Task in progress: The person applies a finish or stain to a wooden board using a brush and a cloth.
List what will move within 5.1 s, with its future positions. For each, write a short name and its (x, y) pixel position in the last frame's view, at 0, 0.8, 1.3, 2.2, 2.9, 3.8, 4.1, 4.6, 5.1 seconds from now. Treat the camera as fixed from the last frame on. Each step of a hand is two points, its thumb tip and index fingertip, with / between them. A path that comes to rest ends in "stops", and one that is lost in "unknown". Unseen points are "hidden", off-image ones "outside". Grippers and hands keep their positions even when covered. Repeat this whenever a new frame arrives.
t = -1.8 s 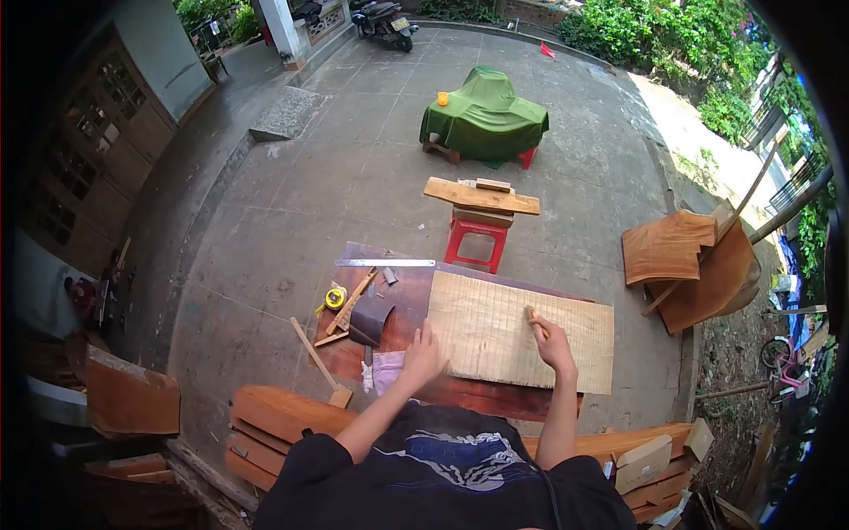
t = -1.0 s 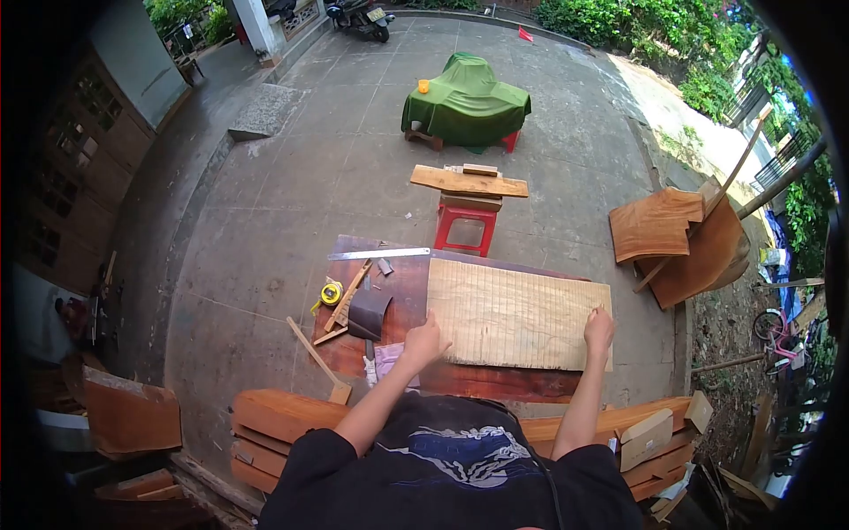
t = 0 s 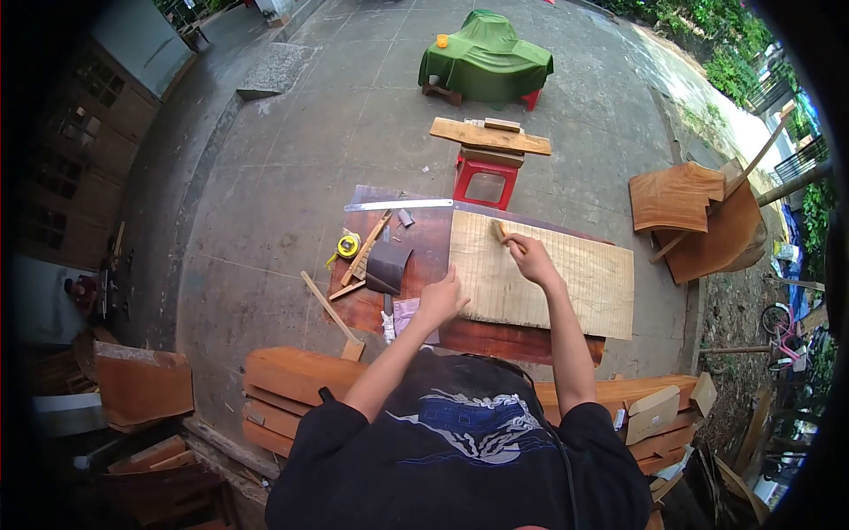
orange-handled paintbrush: (505, 236) (632, 253) (558, 251) (613, 273) (606, 268) (569, 255) (573, 266) (497, 266) (525, 263)
left hand: (467, 303)/(453, 280) (468, 303)/(454, 276) (470, 301)/(454, 276) (447, 319)/(431, 293) (451, 331)/(435, 298) (453, 330)/(436, 298) (454, 326)/(434, 295) (463, 324)/(450, 296) (462, 320)/(449, 300)
right hand: (510, 243)/(507, 244) (625, 249)/(620, 251) (566, 258)/(560, 259) (620, 275)/(613, 275) (603, 266)/(603, 265) (566, 262)/(567, 255) (582, 267)/(574, 269) (502, 275)/(498, 275) (517, 274)/(521, 273)

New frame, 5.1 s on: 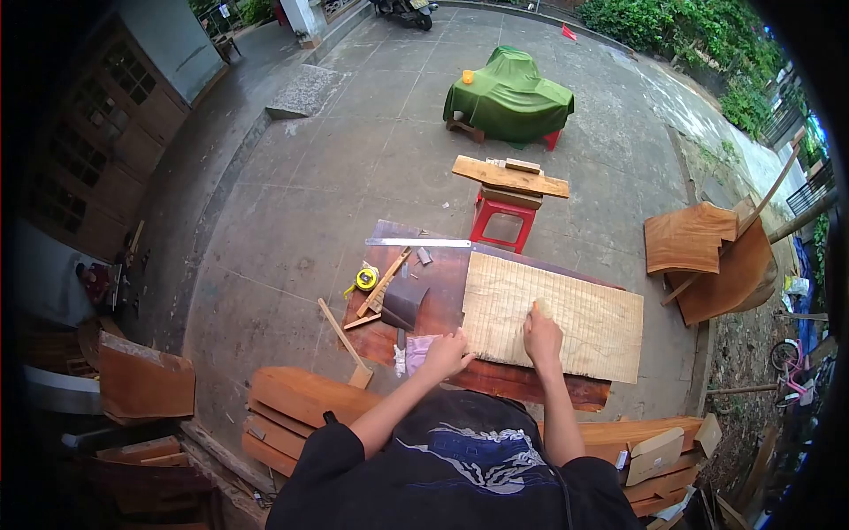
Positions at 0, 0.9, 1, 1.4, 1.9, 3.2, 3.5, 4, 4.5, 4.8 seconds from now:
orange-handled paintbrush: (537, 307) (587, 329) (603, 333) (533, 337) (504, 352) (578, 385) (610, 402) (586, 381) (596, 368) (550, 357)
left hand: (472, 359)/(461, 338) (463, 360)/(460, 339) (464, 360)/(461, 339) (466, 351)/(461, 337) (469, 354)/(461, 344) (460, 354)/(462, 334) (466, 349)/(468, 328) (461, 343)/(470, 333) (446, 342)/(451, 330) (462, 347)/(467, 333)
right hand: (528, 318)/(532, 317) (590, 330)/(583, 332) (610, 330)/(603, 333) (537, 343)/(534, 343) (508, 361)/(504, 357) (571, 387)/(571, 387) (597, 399)/(596, 398) (582, 380)/(581, 381) (583, 368)/(581, 370) (550, 365)/(547, 366)

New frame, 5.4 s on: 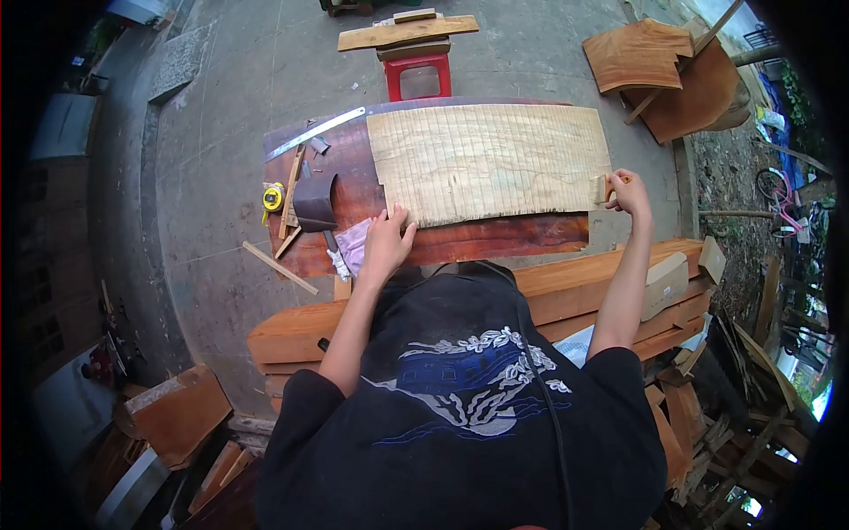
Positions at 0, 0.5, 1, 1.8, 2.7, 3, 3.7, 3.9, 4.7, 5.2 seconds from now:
orange-handled paintbrush: (606, 188) (601, 125) (557, 110) (530, 105) (540, 159) (535, 168) (618, 222) (565, 212) (617, 238) (636, 217)
right hand: (607, 174)/(604, 181) (595, 124)/(596, 126) (557, 114)/(553, 120) (523, 109)/(522, 111) (550, 161)/(540, 163) (535, 173)/(534, 172) (614, 225)/(609, 225) (563, 215)/(559, 217) (630, 241)/(625, 237) (644, 233)/(638, 225)

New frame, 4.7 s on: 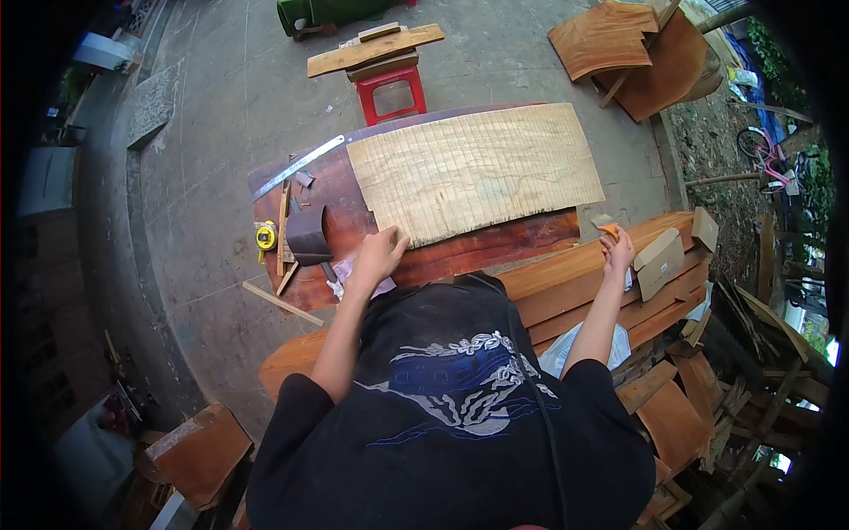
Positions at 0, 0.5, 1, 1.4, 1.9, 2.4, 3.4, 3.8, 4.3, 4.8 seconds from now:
orange-handled paintbrush: (608, 228) (624, 204) (556, 179) (387, 233) (420, 184) (344, 256) (345, 228) stops
pink cloth mitt: (348, 273) (348, 273) (348, 273) (348, 273) (348, 273) (348, 273) (348, 273) (348, 273) (364, 278) (364, 282)
left hand: (407, 240)/(394, 238) (413, 238)/(397, 238) (403, 242)/(391, 231) (377, 256)/(368, 244) (345, 274)/(333, 258) (362, 273)/(334, 245) (354, 248)/(339, 242) (354, 270)/(346, 274) (375, 268)/(366, 273) (347, 272)/(339, 271)
right hand: (620, 229)/(616, 225) (633, 220)/(626, 212) (561, 180)/(555, 181) (402, 224)/(406, 228) (420, 188)/(423, 189) (356, 244)/(356, 239) unknown

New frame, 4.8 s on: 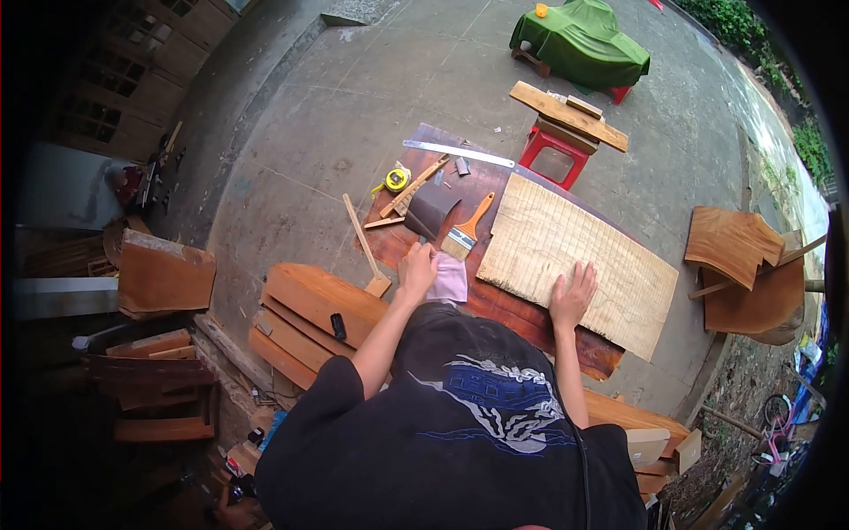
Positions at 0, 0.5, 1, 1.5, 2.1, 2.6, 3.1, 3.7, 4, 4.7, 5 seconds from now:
pink cloth mitt: (447, 278) (454, 245) (534, 276) (533, 313) (529, 268) (542, 278) (537, 278) (538, 276) (525, 262) (553, 252) (572, 257)
left hand: (436, 259)/(431, 254) (443, 263)/(442, 255) (506, 280)/(510, 274) (533, 306)/(537, 301) (526, 305)/(529, 296) (530, 294)/(524, 286) (525, 289)/(510, 281) (519, 290)/(512, 278) (536, 299)/(529, 289) (546, 286)/(536, 277) (543, 288)/(537, 277)

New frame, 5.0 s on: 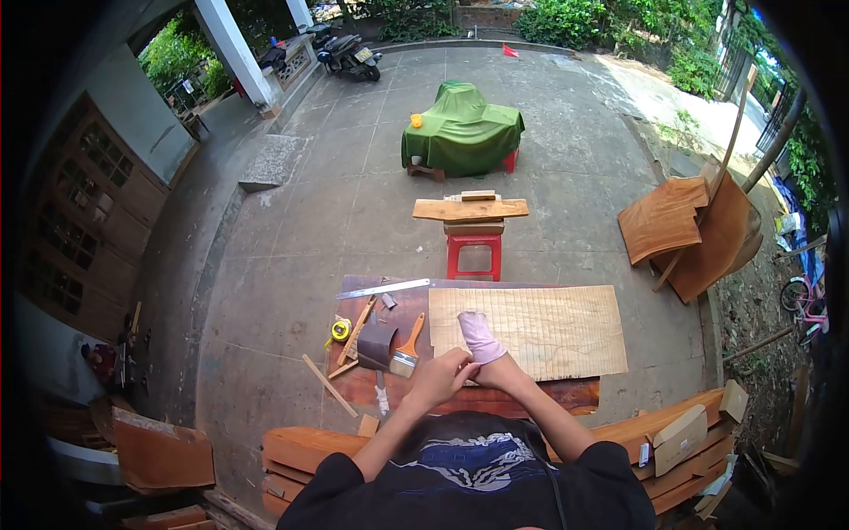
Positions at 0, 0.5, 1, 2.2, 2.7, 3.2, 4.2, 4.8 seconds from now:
pink cloth mitt: (479, 337) (472, 344) (472, 348) (480, 332) (497, 357) (555, 336) (576, 302) (533, 300)
left hand: (479, 370)/(471, 364) (477, 376)/(472, 374) (474, 378)/(468, 377) (489, 378)/(483, 374) (462, 383)/(457, 359) (458, 391)/(451, 364) (460, 385)/(450, 366) (461, 381)/(450, 368)
right hand: (463, 365)/(464, 317) (464, 375)/(453, 334) (464, 380)/(451, 345) (482, 330)/(475, 300) (472, 370)/(481, 338) (530, 329)/(557, 311) (555, 298)/(570, 280) (512, 304)/(517, 280)

